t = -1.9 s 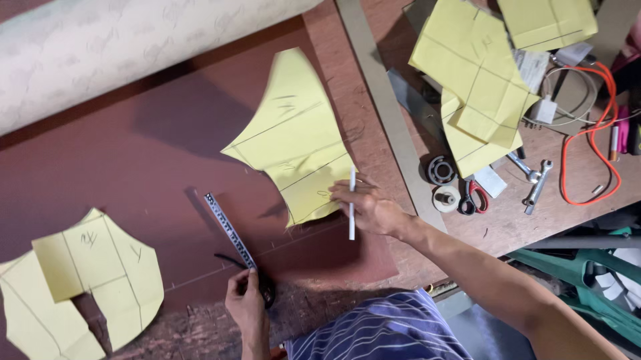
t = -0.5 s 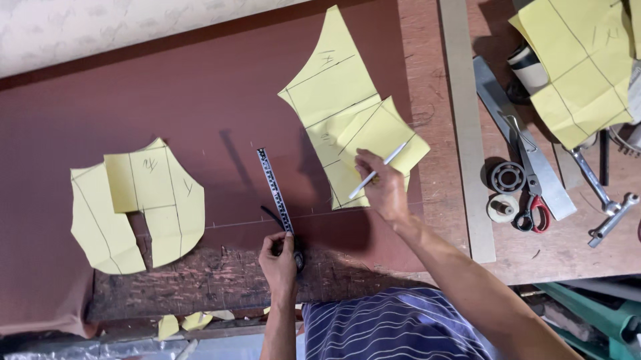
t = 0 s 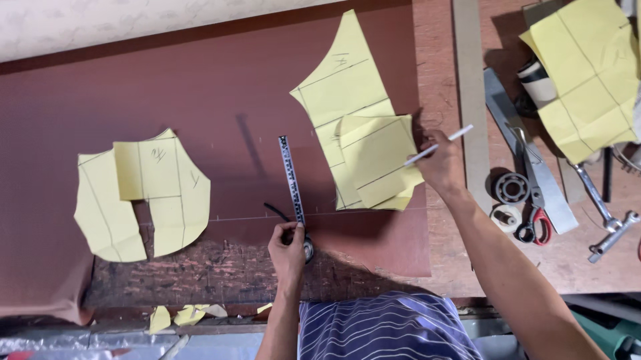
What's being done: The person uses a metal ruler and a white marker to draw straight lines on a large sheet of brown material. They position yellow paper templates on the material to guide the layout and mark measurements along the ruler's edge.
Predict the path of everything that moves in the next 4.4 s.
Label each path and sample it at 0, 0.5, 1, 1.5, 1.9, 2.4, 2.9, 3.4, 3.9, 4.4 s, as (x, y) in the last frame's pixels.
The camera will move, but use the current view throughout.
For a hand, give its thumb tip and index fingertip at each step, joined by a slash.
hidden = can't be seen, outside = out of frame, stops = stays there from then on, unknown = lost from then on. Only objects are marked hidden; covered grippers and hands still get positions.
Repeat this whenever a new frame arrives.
metal tape measure with black case: (295, 198) (295, 199) (287, 196) (287, 201) (286, 196) (285, 197) (287, 203) (297, 171) (311, 154) (275, 183)
white marker pen: (439, 146) (459, 157) (413, 178) (428, 140) (478, 174) (425, 177) (356, 122) (371, 149) (375, 144) (419, 125)
creased yellow paper template marked F3: (381, 160) (394, 150) (342, 247) (387, 133) (463, 135) (432, 166) (364, 130) (359, 132) (364, 125) (414, 103)
left hand: (300, 225)/(300, 227) (299, 225)/(300, 227) (301, 230)/(296, 229) (293, 226)/(293, 228) (291, 223)/(291, 225) (289, 223)/(289, 224) (290, 232)/(289, 234) (290, 201)/(286, 203) (290, 180)/(287, 178) (272, 215)/(269, 215)
right hand: (409, 156)/(425, 132) (433, 155)/(435, 146) (376, 201)/(368, 191) (423, 148)/(416, 156) (474, 171)/(470, 171) (406, 180)/(408, 157) (349, 127)/(345, 100) (357, 150)/(359, 127) (358, 150)/(360, 122) (406, 126)/(403, 104)

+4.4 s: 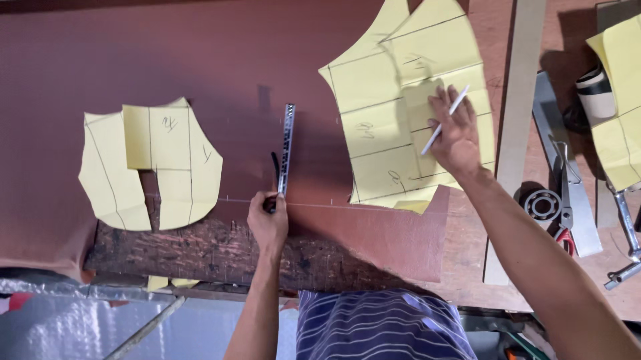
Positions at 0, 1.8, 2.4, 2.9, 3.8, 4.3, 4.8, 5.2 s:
metal tape measure with black case: (284, 165) (273, 194) (260, 192) (83, 247) (318, 165) (314, 173) (316, 169) (317, 167)
white marker pen: (445, 120) hidden (572, 181) (592, 191) (339, 171) (336, 170) (337, 166) (339, 164)
creased yellow paper template marked F3: (443, 95) hidden (565, 96) (556, 107) stops
long pointed yellow paper template: (373, 105) hidden (547, 119) (538, 138) stops
left hand: (279, 197)/(275, 197) (273, 226)/(271, 227) (259, 224)/(258, 225) (128, 270)/(126, 272) (314, 199)/(311, 200) (312, 213)/(307, 213) stops

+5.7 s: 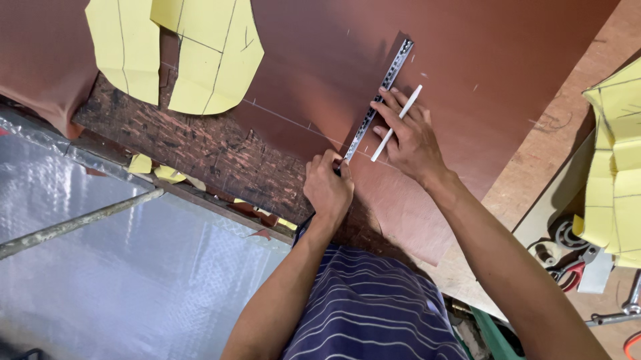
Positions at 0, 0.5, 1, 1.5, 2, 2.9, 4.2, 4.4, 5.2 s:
metal tape measure with black case: (369, 117) (371, 118) (374, 116) (377, 110) (377, 110) (281, 70) (297, 80) stops
white marker pen: (397, 123) (461, 55) (460, 49) (461, 43) (458, 44) (458, 49) (381, 3) (382, 6) (381, 11)
left hand: (345, 166)/(339, 165) (348, 166)/(343, 166) (353, 162)/(348, 161) (354, 161)/(350, 161) (353, 162)/(349, 162) (266, 115)/(261, 117) (278, 128)/(272, 130) stops
right hand: (378, 126)/(376, 103) (441, 48)/(432, 45) (432, 49)/(429, 42) (431, 43)/(428, 38) (428, 44)/(427, 39) (427, 45)/(426, 36) (357, 0)/outside (358, 3)/outside (358, 10)/(353, 3)

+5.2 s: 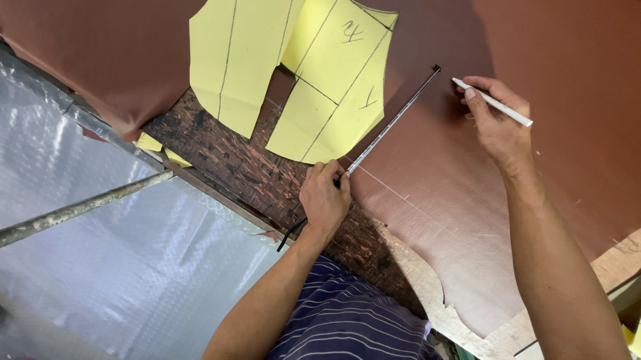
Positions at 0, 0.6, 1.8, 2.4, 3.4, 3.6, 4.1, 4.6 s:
metal tape measure with black case: (381, 136) (382, 135) (362, 157) (364, 130) (367, 109) (361, 110) (414, 184) (430, 170)
white marker pen: (492, 102) (494, 103) (461, 105) (483, 105) (491, 228) (493, 248) (474, 213) (478, 225)
long pointed yellow paper template: outside outside outside outside (586, 234) (565, 220) (458, 155) (462, 154)
left hand: (346, 176)/(340, 178) (345, 176)/(341, 176) (338, 190)/(331, 191) (339, 167)/(333, 167) (338, 144)/(330, 144) (336, 145)/(329, 146) (374, 205)/(368, 205) (383, 186)/(380, 184)
right hand: (468, 93)/(463, 83) (472, 93)/(467, 84) (441, 101)/(440, 89) (480, 112)/(482, 81) unknown

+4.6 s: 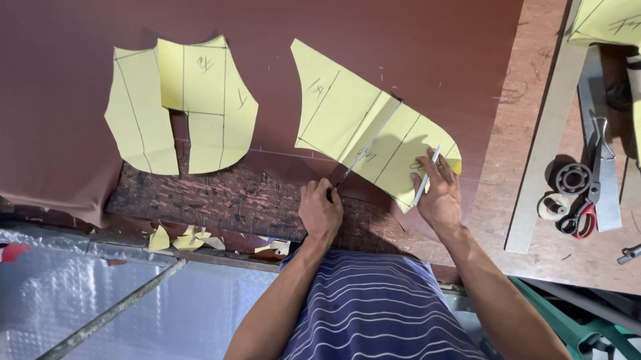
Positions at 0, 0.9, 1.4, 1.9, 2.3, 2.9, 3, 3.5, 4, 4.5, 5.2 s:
white marker pen: (427, 176) (429, 174) (428, 173) (427, 174) (418, 151) (412, 91) stops
left hand: (334, 190)/(330, 189) (333, 191)/(329, 191) (333, 191)/(329, 191) (334, 190)/(328, 189) (333, 189)/(328, 186) (331, 187)/(328, 186) (332, 186)/(327, 185) (342, 177)/(334, 176) stops
right hand: (415, 178)/(420, 159) (417, 177)/(421, 159) (417, 177)/(421, 159) (417, 178)/(419, 160) (408, 150)/(406, 138) (396, 94)/(399, 86) stops

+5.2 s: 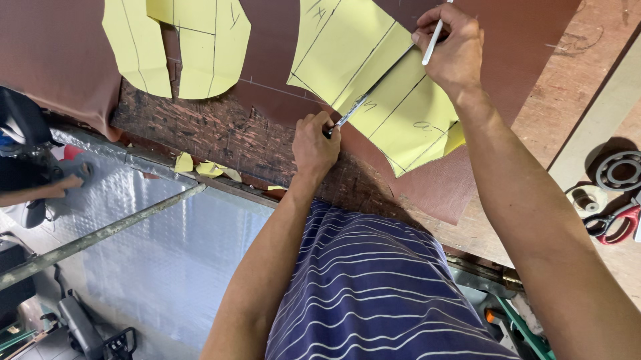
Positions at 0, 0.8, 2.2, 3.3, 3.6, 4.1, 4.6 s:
white marker pen: (437, 32) (439, 32) (445, 26) stops

